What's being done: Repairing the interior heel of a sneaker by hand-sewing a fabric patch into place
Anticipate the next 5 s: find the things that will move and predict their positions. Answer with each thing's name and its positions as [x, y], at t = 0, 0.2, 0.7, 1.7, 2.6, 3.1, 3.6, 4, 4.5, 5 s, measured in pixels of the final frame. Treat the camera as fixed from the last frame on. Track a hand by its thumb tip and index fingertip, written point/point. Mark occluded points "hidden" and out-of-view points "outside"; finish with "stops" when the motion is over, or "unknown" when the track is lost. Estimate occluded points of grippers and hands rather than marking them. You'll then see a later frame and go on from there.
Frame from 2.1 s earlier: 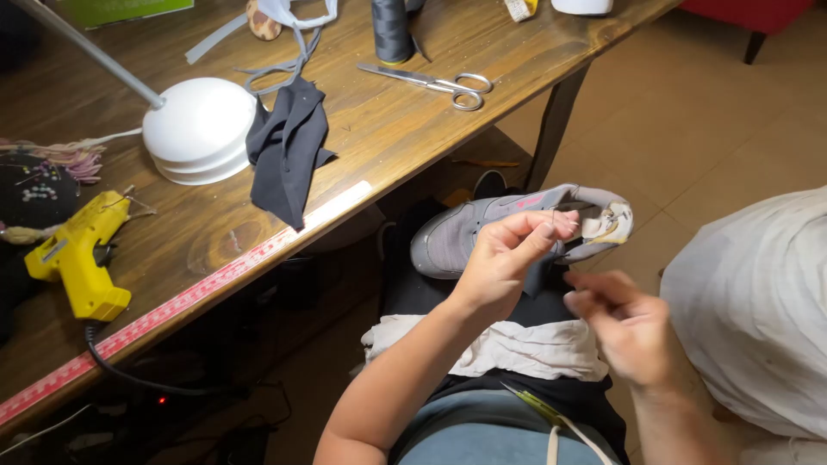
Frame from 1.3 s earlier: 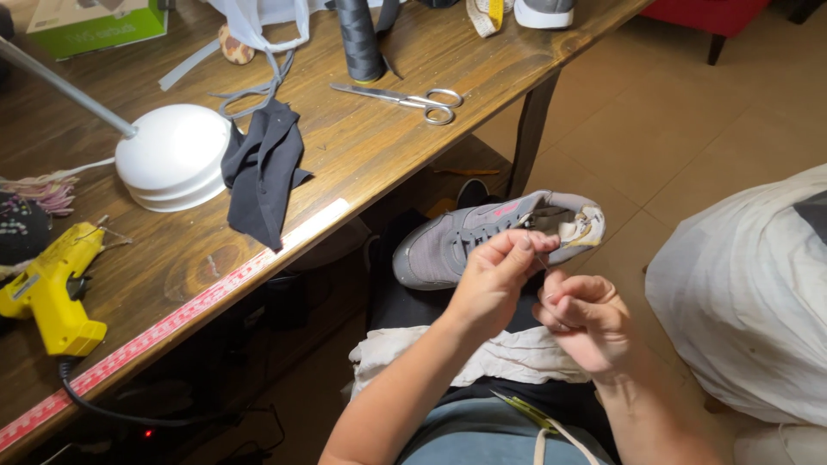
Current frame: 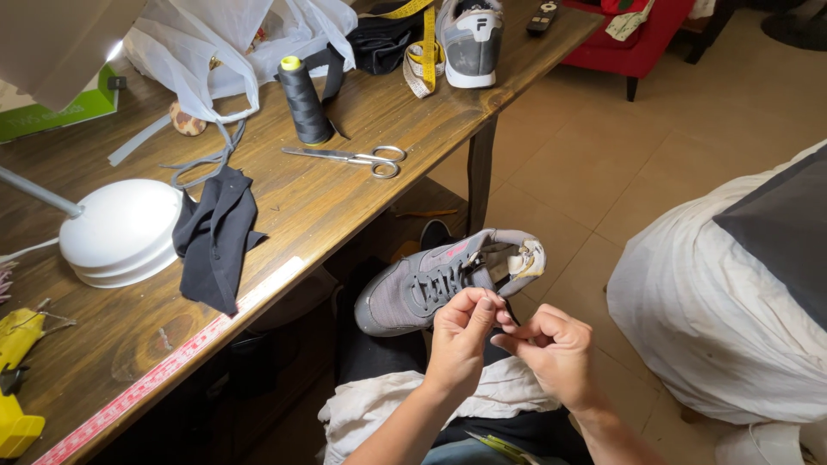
sewing needle with dark thread: [501, 314] [500, 317] [501, 320] [499, 325] [516, 348] [534, 348] [514, 367] [503, 361] [496, 368] [487, 368]
left hand: [490, 300]/[499, 307] [491, 301]/[500, 307] [491, 303]/[496, 309] [481, 299]/[488, 305] [474, 302]/[483, 312] [433, 291]/[445, 278] [514, 377]/[494, 377] [452, 375]/[463, 410] [482, 384]/[467, 396] [477, 367]/[467, 395]
right hand: [494, 338]/[520, 346] [494, 347]/[519, 349] [507, 346]/[526, 346] [511, 337]/[507, 335] [533, 348]/[529, 353] [540, 345]/[536, 351] [522, 364]/[517, 369] [514, 361]/[509, 366] [506, 367]/[507, 375] [492, 369]/[495, 374]

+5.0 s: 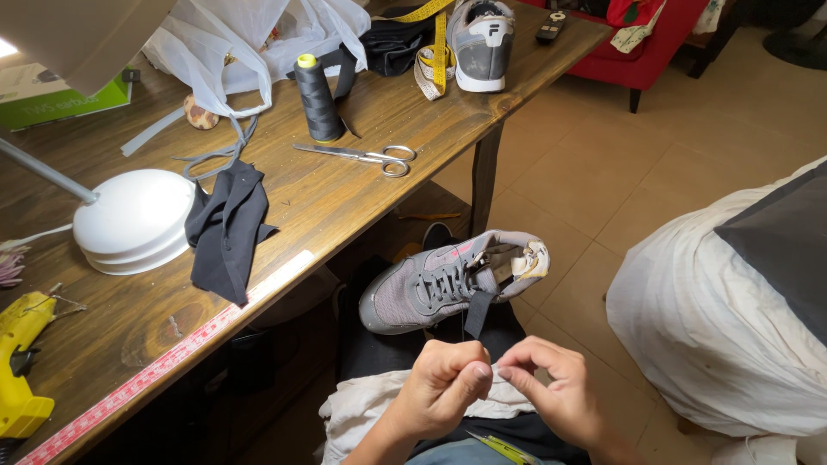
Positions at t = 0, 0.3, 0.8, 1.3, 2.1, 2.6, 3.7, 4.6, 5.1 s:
sewing needle with dark thread: [495, 368] [504, 366] [491, 366] [505, 375] [505, 349] [478, 326] [481, 351] [491, 352] [495, 364]
left hand: [488, 365]/[476, 394] [502, 368]/[486, 392] [484, 354]/[477, 390] [489, 371]/[480, 390] [498, 349]/[498, 351] [466, 322]/[468, 326] [476, 344]/[472, 347] [490, 355]/[484, 360] [491, 362]/[485, 368]
right hand: [499, 370]/[501, 375] [488, 378]/[485, 362] [498, 376]/[491, 369] [519, 371]/[517, 383] [519, 358]/[515, 358] [572, 410]/[532, 382] [478, 368]/[487, 358] [494, 355]/[483, 344] [488, 364]/[506, 371]

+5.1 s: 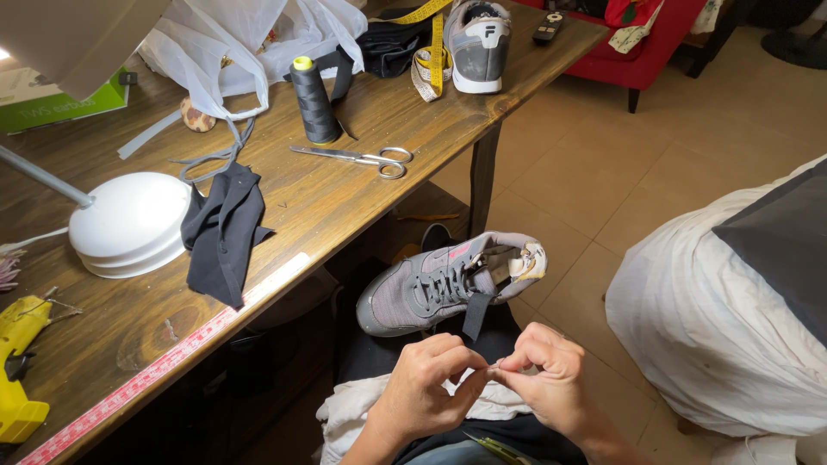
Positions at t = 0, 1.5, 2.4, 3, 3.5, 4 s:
sewing needle with dark thread: [491, 369] [489, 367] [503, 360] [506, 359] [637, 356] hidden
left hand: [486, 367]/[480, 374] [484, 369]/[476, 373] [490, 363]/[437, 379] [493, 364]/[461, 395] [408, 372]/[396, 383] [363, 371]/[377, 364]
right hand: [484, 369]/[502, 375] [494, 364]/[492, 361] [513, 355]/[512, 360] [520, 351]/[523, 359] [679, 354]/[671, 338] [657, 382]/[638, 362]

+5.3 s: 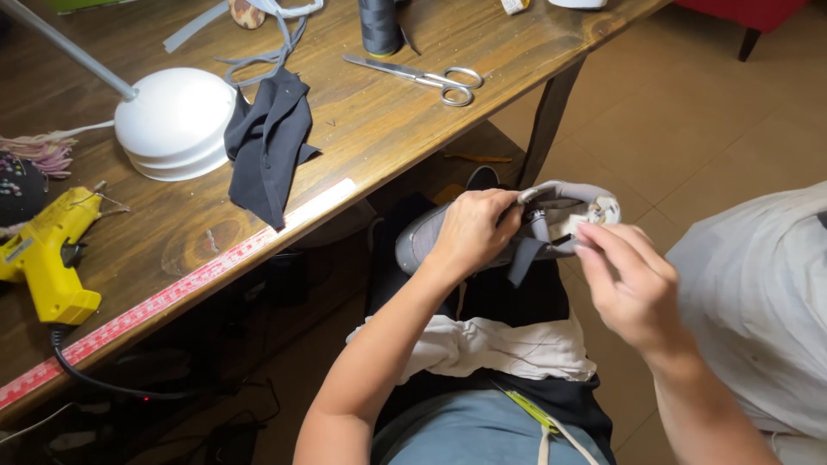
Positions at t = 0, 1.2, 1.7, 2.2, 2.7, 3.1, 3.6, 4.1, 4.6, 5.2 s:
grey sneaker with torn heel lining: [510, 230] [497, 278] [497, 278] [501, 277] [516, 230] [504, 193] [501, 181] [504, 183] [509, 190] [521, 226]
grey Fila sneaker with white sole: [578, 3] [578, 3] [578, 3] [578, 3] [578, 3] [578, 3] outside outside outside [566, 5]
small dark fabric patch: [523, 260] [516, 233] [530, 263] [537, 272] [534, 220] [528, 184] [532, 202] [532, 202] [525, 198] [532, 226]
left hand: [519, 214]/[514, 211] [508, 244]/[505, 236] [513, 260]/[513, 242] [518, 267]/[526, 252] [510, 208]/[516, 196] [506, 182]/[510, 167] [511, 189]/[511, 177] [513, 192]/[514, 181] [503, 183]/[505, 170] [519, 204]/[526, 198]
right hand: [587, 243]/[582, 228] [540, 253]/[518, 251] [532, 252]/[523, 251] [541, 254]/[542, 252] [601, 146]/[606, 147] outside [565, 19]/outside [558, 38]/[585, 32] [557, 12]/outside [550, 208]/[543, 175]

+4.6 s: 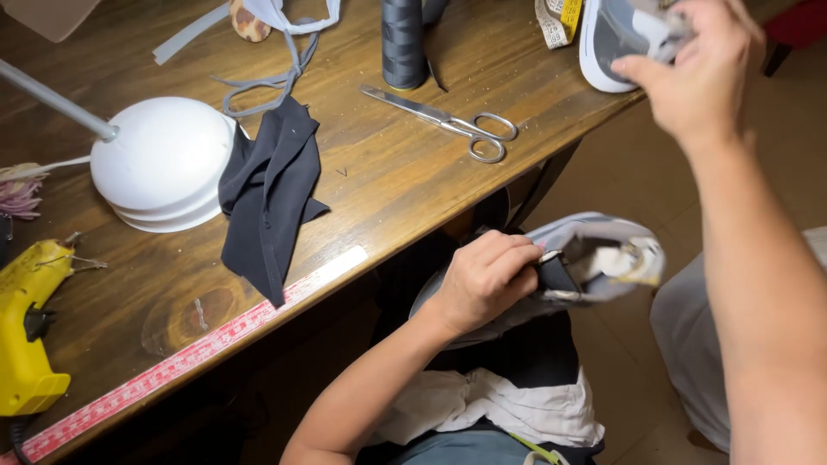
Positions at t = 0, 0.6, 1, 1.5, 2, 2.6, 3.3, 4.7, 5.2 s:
grey sneaker with torn heel lining: [543, 275] [550, 311] [548, 321] [549, 353] [553, 365] [556, 421] [559, 430] [567, 431] [568, 433]
grey Fila sneaker with white sole: [629, 39] [633, 70] hidden hidden hidden hidden hidden hidden hidden
small dark fabric patch: [556, 274] [561, 300] [574, 317] [562, 334] [572, 341] [559, 385] [557, 392] stops
left hand: [536, 264]/[539, 250] [550, 285]/[557, 276] [566, 318]/[568, 291] [556, 345]/[558, 326] [571, 348]/[569, 337] [552, 384]/[556, 384] [542, 394]/[548, 390] [551, 390]/[556, 386] [552, 396]/[560, 391]
right hand: [608, 58]/[665, 28] [586, 296]/[581, 257] [587, 295]/[582, 287] [577, 328]/[577, 321] [589, 351]/[587, 344] [656, 429]/[625, 407] [621, 390]/[609, 402] [585, 389]/[593, 391] [584, 393]/[601, 395]

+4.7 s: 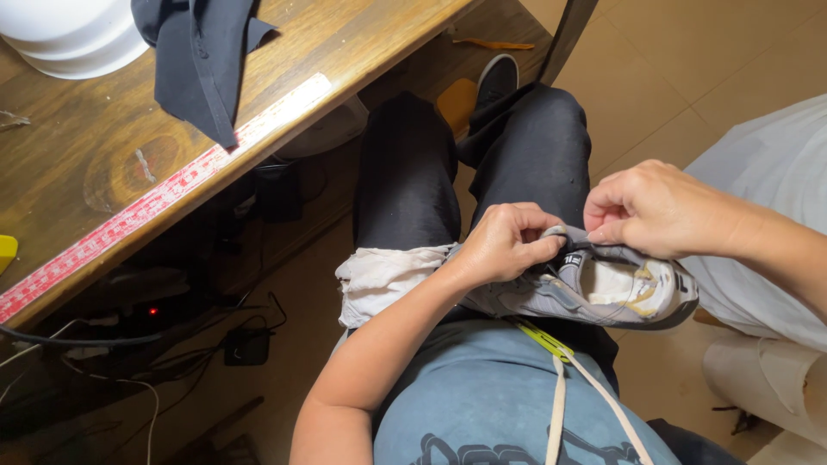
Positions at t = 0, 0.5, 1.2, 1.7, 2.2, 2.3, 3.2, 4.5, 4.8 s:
grey sneaker with torn heel lining: [575, 279] [575, 280] [576, 285] [572, 285] [570, 283] [569, 283] [471, 197] [478, 212] [476, 210]
sewing needle with dark thread: hidden hidden [577, 241] [619, 246] [676, 253] [686, 269] [447, 243] [448, 280] [452, 272]
left hand: [559, 240]/[564, 237] [559, 244]/[569, 240] [563, 249]/[571, 245] [565, 249]/[568, 249] [563, 251]/[563, 248] [561, 249]/[560, 249] [451, 249]/[439, 255] [451, 256]/[433, 271] [452, 257]/[434, 267]
right hand: [596, 236]/[605, 237] [595, 238]/[614, 240] [616, 232]/[611, 244] [618, 231]/[615, 245] [685, 250]/[699, 260] [698, 270]/[705, 274] [466, 260]/[451, 242] [456, 287]/[458, 277] [461, 281]/[459, 255]

